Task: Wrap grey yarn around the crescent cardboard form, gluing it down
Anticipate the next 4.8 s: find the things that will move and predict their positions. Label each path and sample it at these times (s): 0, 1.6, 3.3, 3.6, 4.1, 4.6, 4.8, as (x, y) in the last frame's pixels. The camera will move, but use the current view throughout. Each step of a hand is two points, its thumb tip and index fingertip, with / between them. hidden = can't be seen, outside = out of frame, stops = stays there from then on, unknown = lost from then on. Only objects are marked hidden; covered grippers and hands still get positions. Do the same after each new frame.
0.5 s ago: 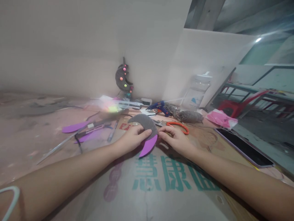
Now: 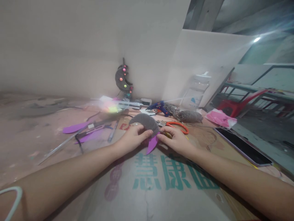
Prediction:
purple crescent form wrapped in grey yarn: (151, 125) (144, 121) (140, 119) stops
blue hot glue gun: (159, 107) (158, 107) (170, 132) stops
left hand: (153, 131)/(145, 138) (147, 124)/(145, 128) (144, 123)/(141, 128) stops
right hand: (157, 136)/(158, 139) (159, 112)/(159, 109) (165, 137)/(166, 135) (165, 138)/(167, 136) unknown

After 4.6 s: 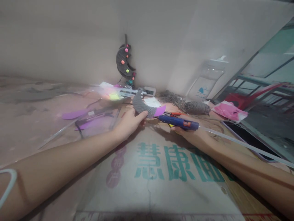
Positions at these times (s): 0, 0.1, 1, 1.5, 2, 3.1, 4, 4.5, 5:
purple crescent form wrapped in grey yarn: (144, 107) (144, 108) (144, 108) (144, 108) (145, 108) (151, 111) (148, 109) (146, 108) (155, 118)
blue hot glue gun: (178, 122) (178, 122) (180, 118) (181, 117) (182, 116) (170, 94) (168, 96) stops
left hand: (149, 112)/(145, 116) (149, 112)/(145, 116) (149, 113)/(144, 117) (149, 113)/(144, 119) (150, 114)/(145, 120) (153, 114)/(147, 120) (151, 112)/(146, 117) (150, 112)/(147, 118) (152, 118)/(153, 116)

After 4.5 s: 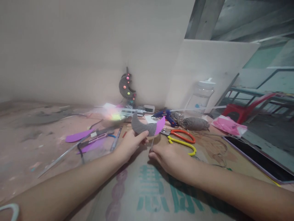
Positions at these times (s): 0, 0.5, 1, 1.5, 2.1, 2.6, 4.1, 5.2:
purple crescent form wrapped in grey yarn: (146, 128) (155, 137) (157, 142) (158, 142) (157, 139) (155, 138) (153, 140) (158, 138)
left hand: (150, 132)/(147, 138) (152, 137)/(154, 136) (158, 151)/(153, 143) (159, 153)/(154, 144) (156, 149)/(153, 142) (150, 140)/(152, 138) (147, 141)/(149, 138) (154, 146)/(158, 137)
right hand: (151, 154)/(154, 157) (166, 137)/(168, 142) (171, 138)/(171, 143) (171, 139)/(172, 144) (170, 137)/(173, 141) (169, 141)/(169, 145) unknown

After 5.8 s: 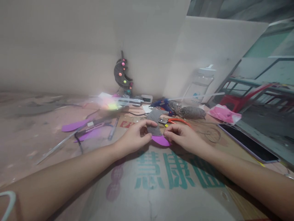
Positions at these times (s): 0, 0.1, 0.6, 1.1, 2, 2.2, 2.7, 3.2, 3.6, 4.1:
purple crescent form wrapped in grey yarn: (156, 128) (156, 128) (154, 129) (153, 129) (163, 129) (162, 128) (157, 126) (153, 125) stops
left hand: (150, 135)/(156, 126) (150, 136)/(156, 126) (149, 123)/(156, 127) (150, 123)/(154, 127) (147, 123)/(146, 132) (153, 126)/(153, 127) (154, 127)/(149, 133) (152, 123)/(146, 130) stops
right hand: (164, 133)/(168, 140) (164, 133)/(168, 140) (164, 133)/(165, 137) (165, 134)/(162, 126) (167, 122)/(170, 132) (166, 122)/(169, 131) (165, 127)/(163, 130) (163, 135)/(162, 134) (165, 132)/(166, 138) (164, 132)/(167, 140)

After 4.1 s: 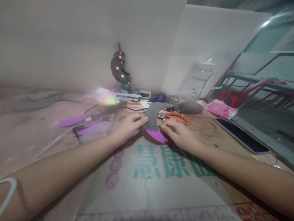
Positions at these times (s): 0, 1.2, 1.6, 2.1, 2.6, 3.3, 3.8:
purple crescent form wrapped in grey yarn: (152, 120) (160, 118) (160, 117) (158, 120) (155, 123) (155, 122) (149, 117)
left hand: (150, 118)/(144, 126) (145, 126)/(147, 119) (144, 128)/(148, 119) (151, 120)/(149, 127) (151, 122)/(151, 128) (151, 121)/(148, 128) (147, 115)/(143, 124)
right hand: (161, 126)/(164, 134) (163, 119)/(168, 127) (164, 119)/(168, 127) (161, 122)/(165, 129) (158, 128)/(161, 132) (159, 125)/(161, 131) (161, 126)/(161, 128)

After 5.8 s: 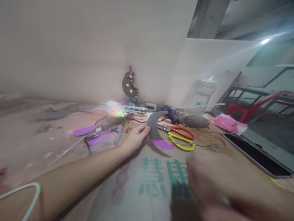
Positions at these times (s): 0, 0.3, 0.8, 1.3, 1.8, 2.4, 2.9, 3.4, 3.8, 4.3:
purple crescent form wrapped in grey yarn: (153, 129) (152, 127) (155, 127) (153, 130) (156, 133) (157, 135) (154, 129) stops
left hand: (152, 127)/(147, 136) (149, 125)/(147, 134) (158, 132)/(155, 132) (153, 130)/(150, 140) (158, 134)/(151, 145) (159, 136)/(151, 147) (154, 129)/(150, 140) stops

